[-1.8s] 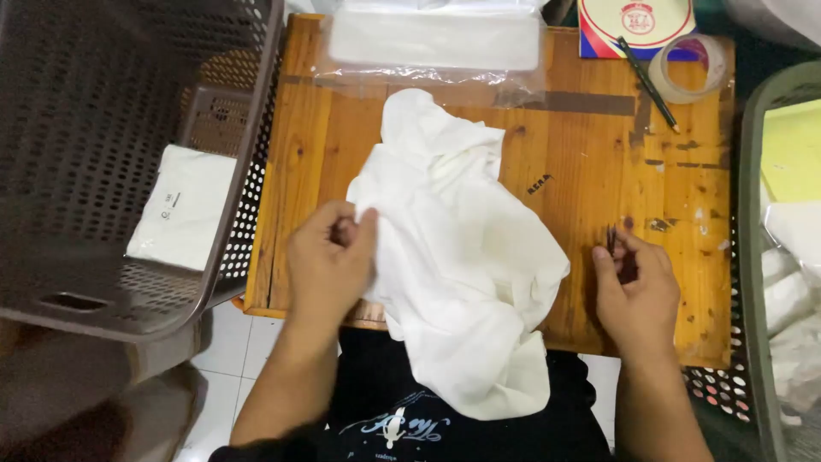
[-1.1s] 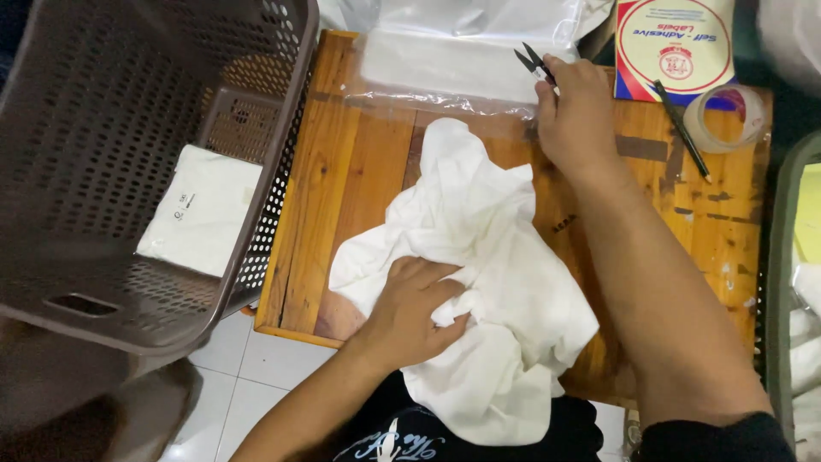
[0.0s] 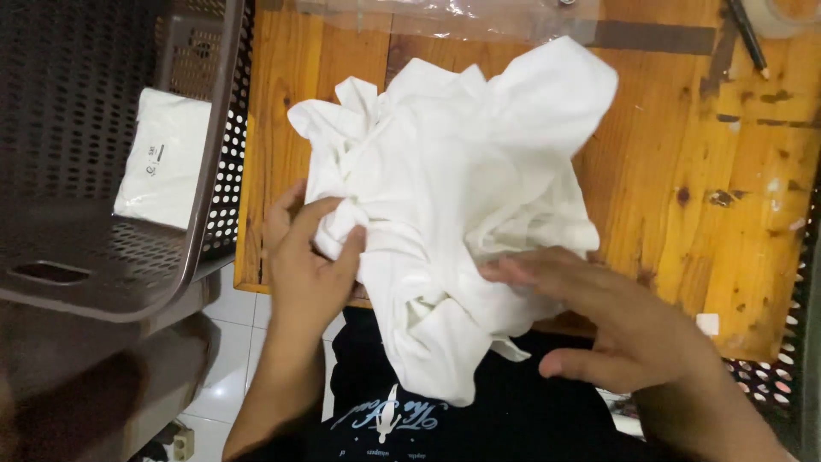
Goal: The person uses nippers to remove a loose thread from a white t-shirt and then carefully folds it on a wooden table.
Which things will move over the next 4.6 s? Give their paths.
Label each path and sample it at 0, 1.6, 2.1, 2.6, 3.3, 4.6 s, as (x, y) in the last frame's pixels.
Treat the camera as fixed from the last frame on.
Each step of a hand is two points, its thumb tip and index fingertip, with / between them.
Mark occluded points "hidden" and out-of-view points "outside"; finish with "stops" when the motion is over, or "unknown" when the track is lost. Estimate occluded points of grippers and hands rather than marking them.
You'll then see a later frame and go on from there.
white t-shirt: (443, 205) (523, 203) (553, 227) (637, 238) (683, 257) (731, 225)
left hand: (357, 230)/(341, 204) (295, 259)/(273, 218) (424, 345)/(411, 230) (703, 239)/(637, 140) outside/(805, 210) outside

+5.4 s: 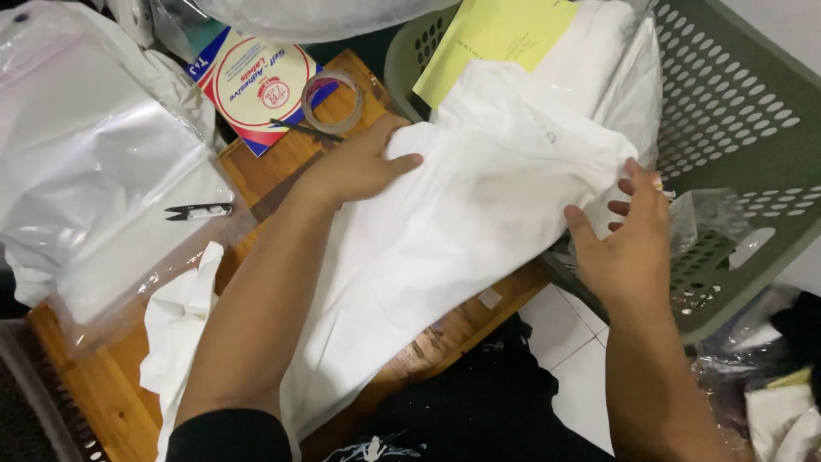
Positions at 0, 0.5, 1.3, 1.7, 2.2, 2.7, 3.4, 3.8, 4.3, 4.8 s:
white t-shirt: (378, 276) (379, 273) (378, 280) (311, 342) (235, 368) (262, 359) (249, 343) (207, 381) (198, 407) (152, 440)
left hand: (418, 157)/(410, 130) (398, 135)/(409, 127) (249, 288)/(209, 253) (126, 373)/(89, 357) outside (147, 393)/(141, 388) (91, 428)/(84, 433) outside outside outside
right hand: (573, 209)/(633, 164) (614, 174)/(636, 167) (452, 219)/(439, 183) (285, 307)/(263, 277) (267, 300)/(276, 265) (187, 338)/(206, 329) (185, 281)/(184, 259) (171, 278)/(172, 254) outside (143, 357)/(94, 341)

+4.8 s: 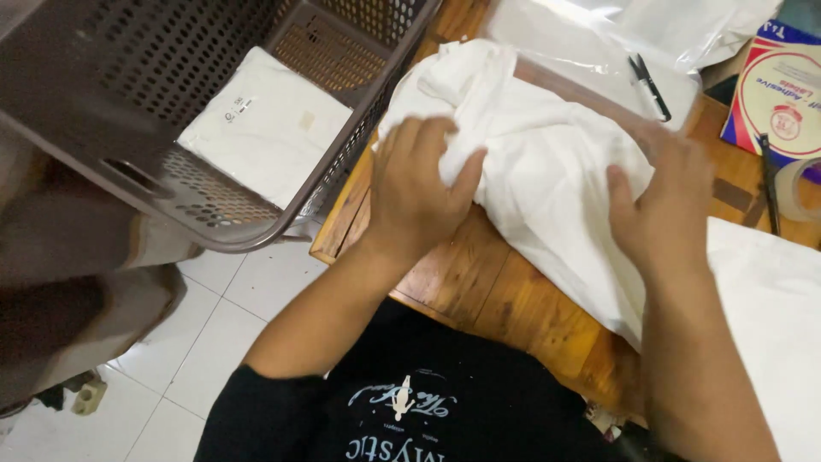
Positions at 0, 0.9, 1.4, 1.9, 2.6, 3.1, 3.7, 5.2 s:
white t-shirt: (616, 244) (611, 256) (658, 273) (581, 225) (458, 181) (539, 211) (581, 221) (615, 232)
left hand: (480, 150)/(455, 133) (444, 109)/(429, 59) (422, 151)/(432, 149) (318, 108)/(274, 97) (202, 130)/(222, 96) (296, 182)/(327, 155) (437, 78)/outside outside
right hand: (617, 172)/(637, 125) (623, 228)/(641, 190) (651, 227)/(654, 235) (568, 179)/(569, 159) outside (481, 211)/(488, 172) (570, 154)/(588, 149) (570, 169)/(606, 145)

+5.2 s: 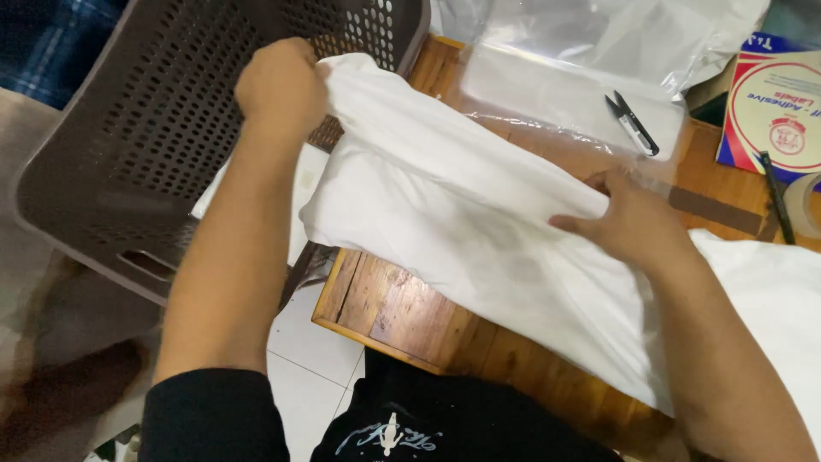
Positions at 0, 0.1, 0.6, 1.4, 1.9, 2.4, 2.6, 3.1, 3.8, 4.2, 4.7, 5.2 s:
white t-shirt: (603, 282) (599, 276) (624, 296) (650, 294) (711, 320) (785, 345) (817, 346) (739, 325) (715, 323) (677, 310) (749, 336) (675, 302)
left hand: (322, 70)/(312, 71) (311, 52)/(282, 42) (505, 182)/(488, 150) (586, 258)/(582, 199) outside outside outside (626, 315)/(589, 255) (723, 276)/(695, 231) (770, 252)/(750, 244) outside (735, 366)/(742, 335)
right hand: (550, 220)/(588, 189) (583, 206)/(608, 188) (721, 246)/(746, 217) outside outside outside outside outside outside outside outside outside

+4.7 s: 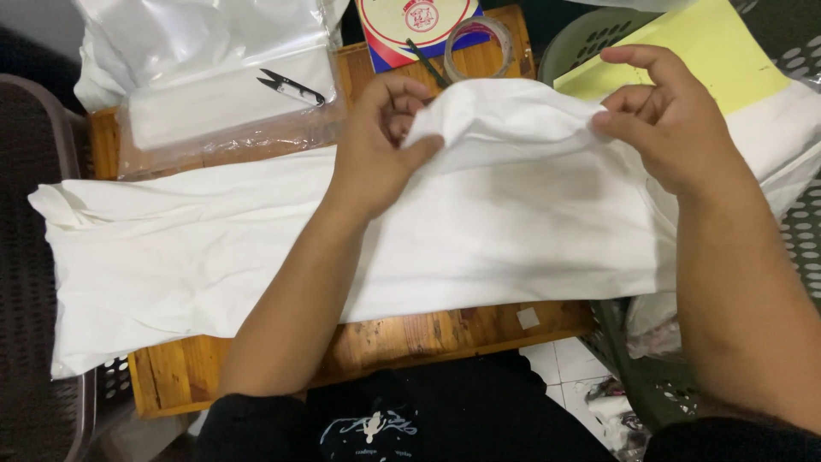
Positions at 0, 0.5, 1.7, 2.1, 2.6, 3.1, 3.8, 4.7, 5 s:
white t-shirt: (378, 237) (365, 229) (366, 236) (396, 221) (377, 227) (353, 241) (267, 254) (132, 282) (112, 283)
left hand: (438, 146)/(423, 96) (444, 250)/(440, 220) (473, 165)/(457, 132) (518, 114)/(510, 128) (404, 162)/(415, 144) (110, 242)/(117, 206) (9, 216)/outside outside outside
right hand: (599, 121)/(603, 59) (547, 177)/(556, 140) (648, 105)/(660, 74) (652, 89)/(664, 95) (616, 121)/(627, 92) (330, 221)/(323, 194) (312, 181)/(315, 171) outside (38, 268)/(44, 244)

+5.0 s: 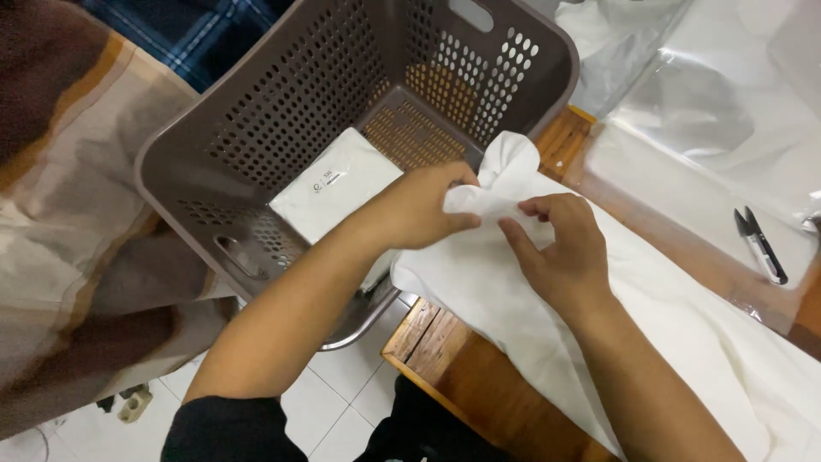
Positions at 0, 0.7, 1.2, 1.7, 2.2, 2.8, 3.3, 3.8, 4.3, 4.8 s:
white t-shirt: (609, 327) (621, 330) (632, 339) (652, 355) (705, 391) (697, 390) (696, 388) (705, 387) (679, 375) (644, 343)
left hand: (481, 220)/(479, 190) (456, 176)/(464, 146) (488, 166)/(505, 139) (525, 165)/(513, 141) (508, 172)/(519, 158) (460, 184)/(485, 167) (535, 166)/(500, 165) (509, 130)/(509, 133) (507, 138)/(483, 156) (489, 139)/(455, 130)
right hand: (504, 223)/(526, 211) (529, 258)/(533, 242) (590, 206)/(599, 230) (623, 262)/(642, 237) (748, 397)/(765, 372) (686, 354)/(688, 346) (726, 308)/(730, 298) (773, 323)/(777, 325) (722, 296)/(724, 287) (587, 212)/(594, 198)

